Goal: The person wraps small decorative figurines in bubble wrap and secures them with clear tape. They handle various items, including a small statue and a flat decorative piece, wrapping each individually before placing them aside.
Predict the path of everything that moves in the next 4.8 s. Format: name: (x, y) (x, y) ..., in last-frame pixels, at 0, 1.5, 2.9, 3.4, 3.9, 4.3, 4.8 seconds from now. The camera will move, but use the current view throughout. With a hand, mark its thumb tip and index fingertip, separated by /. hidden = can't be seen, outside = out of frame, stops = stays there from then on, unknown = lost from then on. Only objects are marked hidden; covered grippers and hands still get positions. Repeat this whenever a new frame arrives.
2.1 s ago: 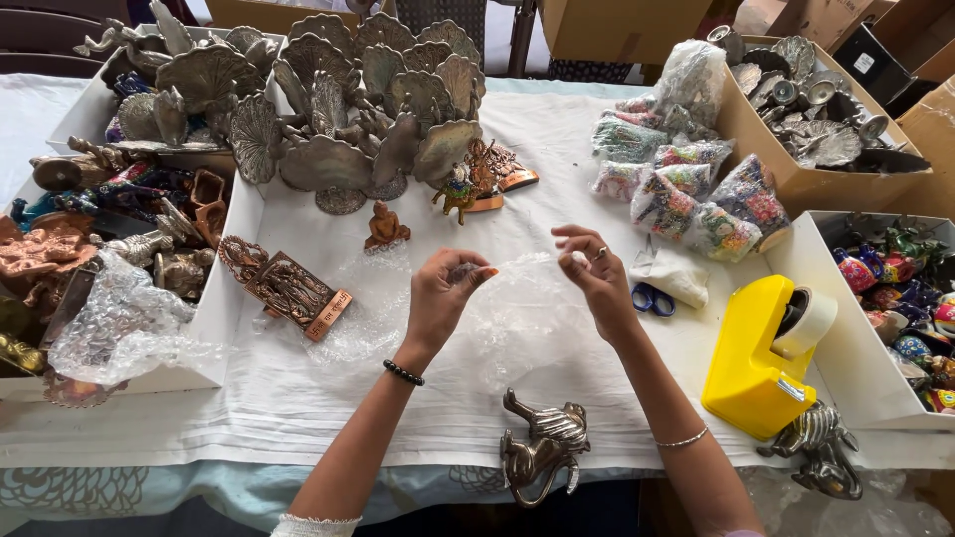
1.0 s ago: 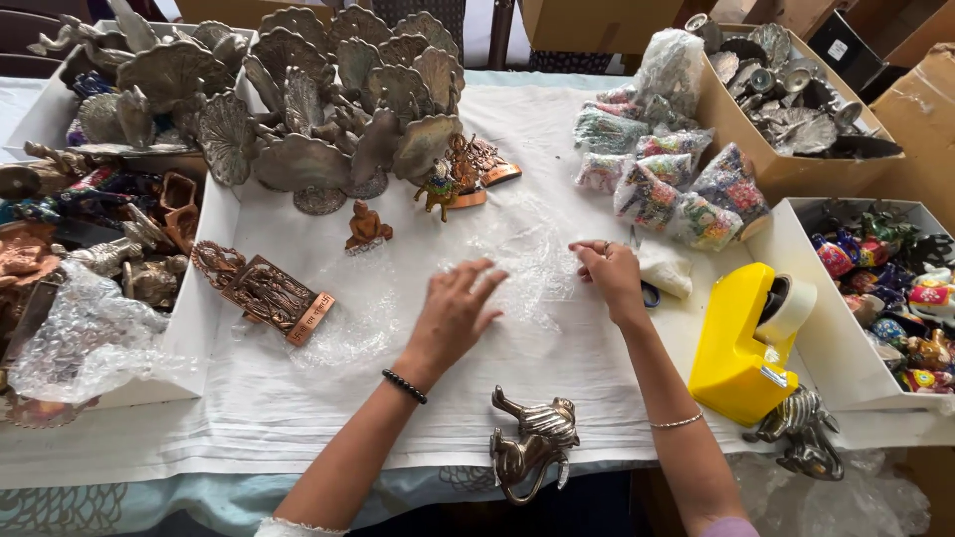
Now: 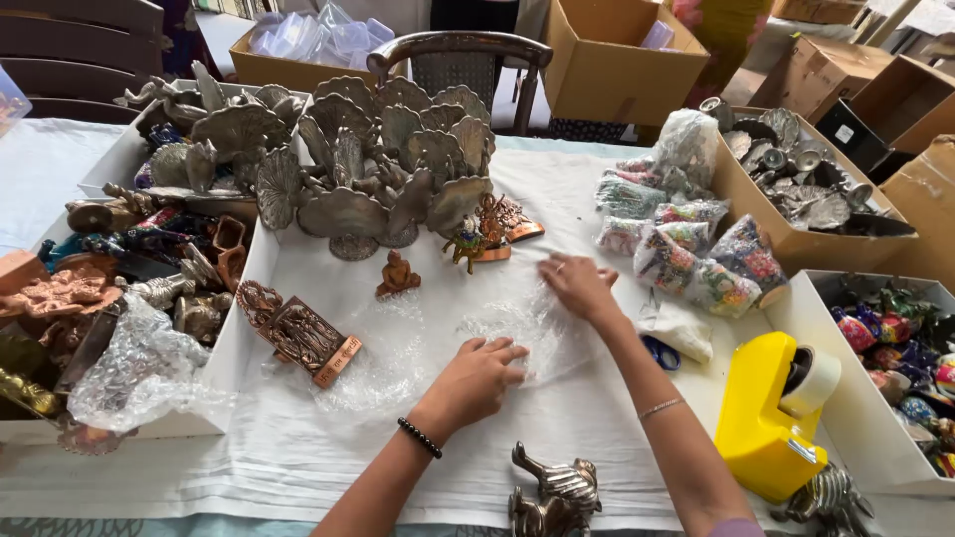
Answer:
clear bubble wrap sheet: (525, 325) (524, 368) (526, 348) (525, 349) (527, 359) (524, 361) (535, 358)
small flat copper deity figurine: (489, 230) (521, 310) (551, 309) (550, 305) (542, 325) (547, 325) (554, 316)
left hand: (493, 385)/(520, 383) (545, 400)/(509, 327) (509, 280)/(492, 270) (524, 362)/(499, 314) (524, 375)/(496, 321) stops
right hand: (538, 271)/(542, 262) (535, 295)/(526, 300) (556, 324)/(554, 307) (555, 318)/(553, 304) (532, 357)/(542, 328) (545, 349)/(548, 315) (571, 332)/(560, 320)

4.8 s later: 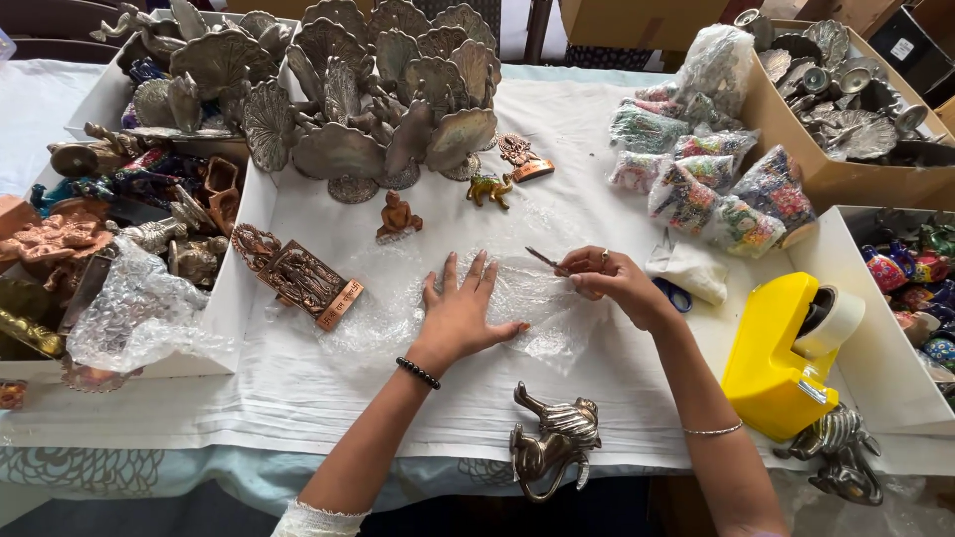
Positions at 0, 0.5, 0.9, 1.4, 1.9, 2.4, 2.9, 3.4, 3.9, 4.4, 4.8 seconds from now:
clear bubble wrap sheet: (534, 306) (531, 302) (521, 306) (531, 302) (551, 291) (543, 287) (543, 293) (540, 288) (550, 291) stops
small flat copper deity figurine: (552, 264) (533, 280) (537, 287) (554, 297) (554, 297) (554, 297) (552, 314) (548, 307) (554, 312) (561, 305) (561, 305)
left hand: (521, 330)/(490, 264) (523, 345)/(491, 264) (509, 347)/(486, 258) (482, 333)/(486, 315) (513, 309)/(521, 300) (467, 260)/(461, 256) (538, 354)/(537, 306) (528, 335)/(532, 300) (528, 315)/(521, 308) (531, 303)/(549, 251) (522, 267)/(527, 233)
right hand: (572, 280)/(562, 267) (537, 308)/(528, 279) (550, 336)/(538, 297) (591, 359)/(584, 351) (633, 327)/(606, 318) (610, 312)/(617, 296) (607, 291)/(620, 265) (554, 283)/(557, 253) (591, 269)/(577, 245) (596, 263)/(585, 262) (599, 259)/(588, 255)

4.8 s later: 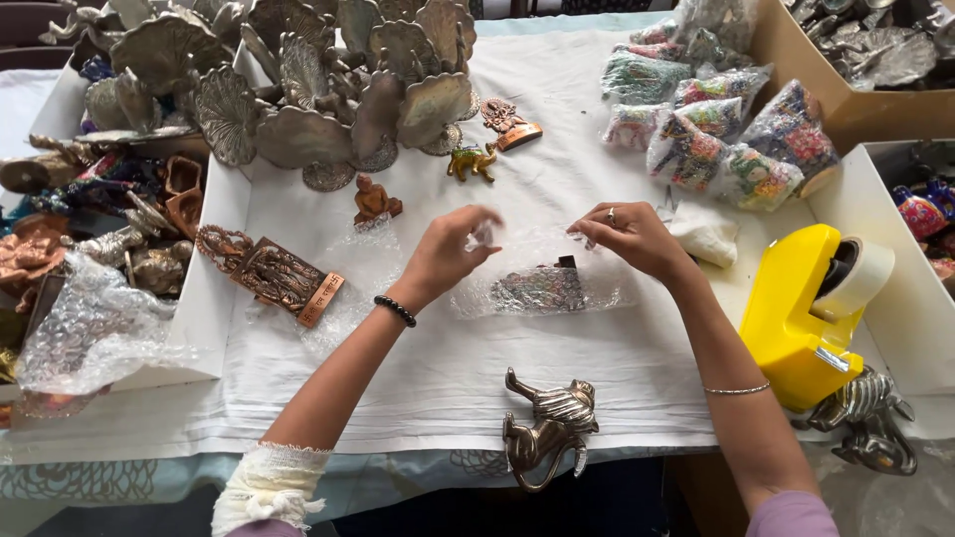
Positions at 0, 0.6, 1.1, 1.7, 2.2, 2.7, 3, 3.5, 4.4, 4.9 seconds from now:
clear bubble wrap sheet: (537, 272) (532, 274) (539, 268) (522, 273) (520, 273) (512, 273) (513, 273) (521, 282) (516, 273) (511, 270)
small flat copper deity figurine: (543, 288) (543, 288) (543, 288) (525, 284) (525, 285) (521, 283) (514, 289) (526, 286) (529, 288) (524, 281)
left hand: (498, 251)/(500, 214) (493, 217)/(505, 214) (503, 229)/(502, 224) (506, 251)/(501, 238) (504, 252)/(500, 238) (502, 254)/(499, 237) (498, 260)/(501, 241) (509, 250)/(504, 227) (504, 299)/(514, 279) (455, 246)/(449, 249)
right hand: (582, 233)/(571, 231) (569, 251)/(559, 228) (569, 243)/(570, 228) (516, 292)/(516, 263) (519, 293)/(502, 275) (535, 304)/(518, 301) (531, 292)/(515, 281) (534, 261)/(530, 239) (545, 285)/(533, 280) (561, 287)/(533, 284)

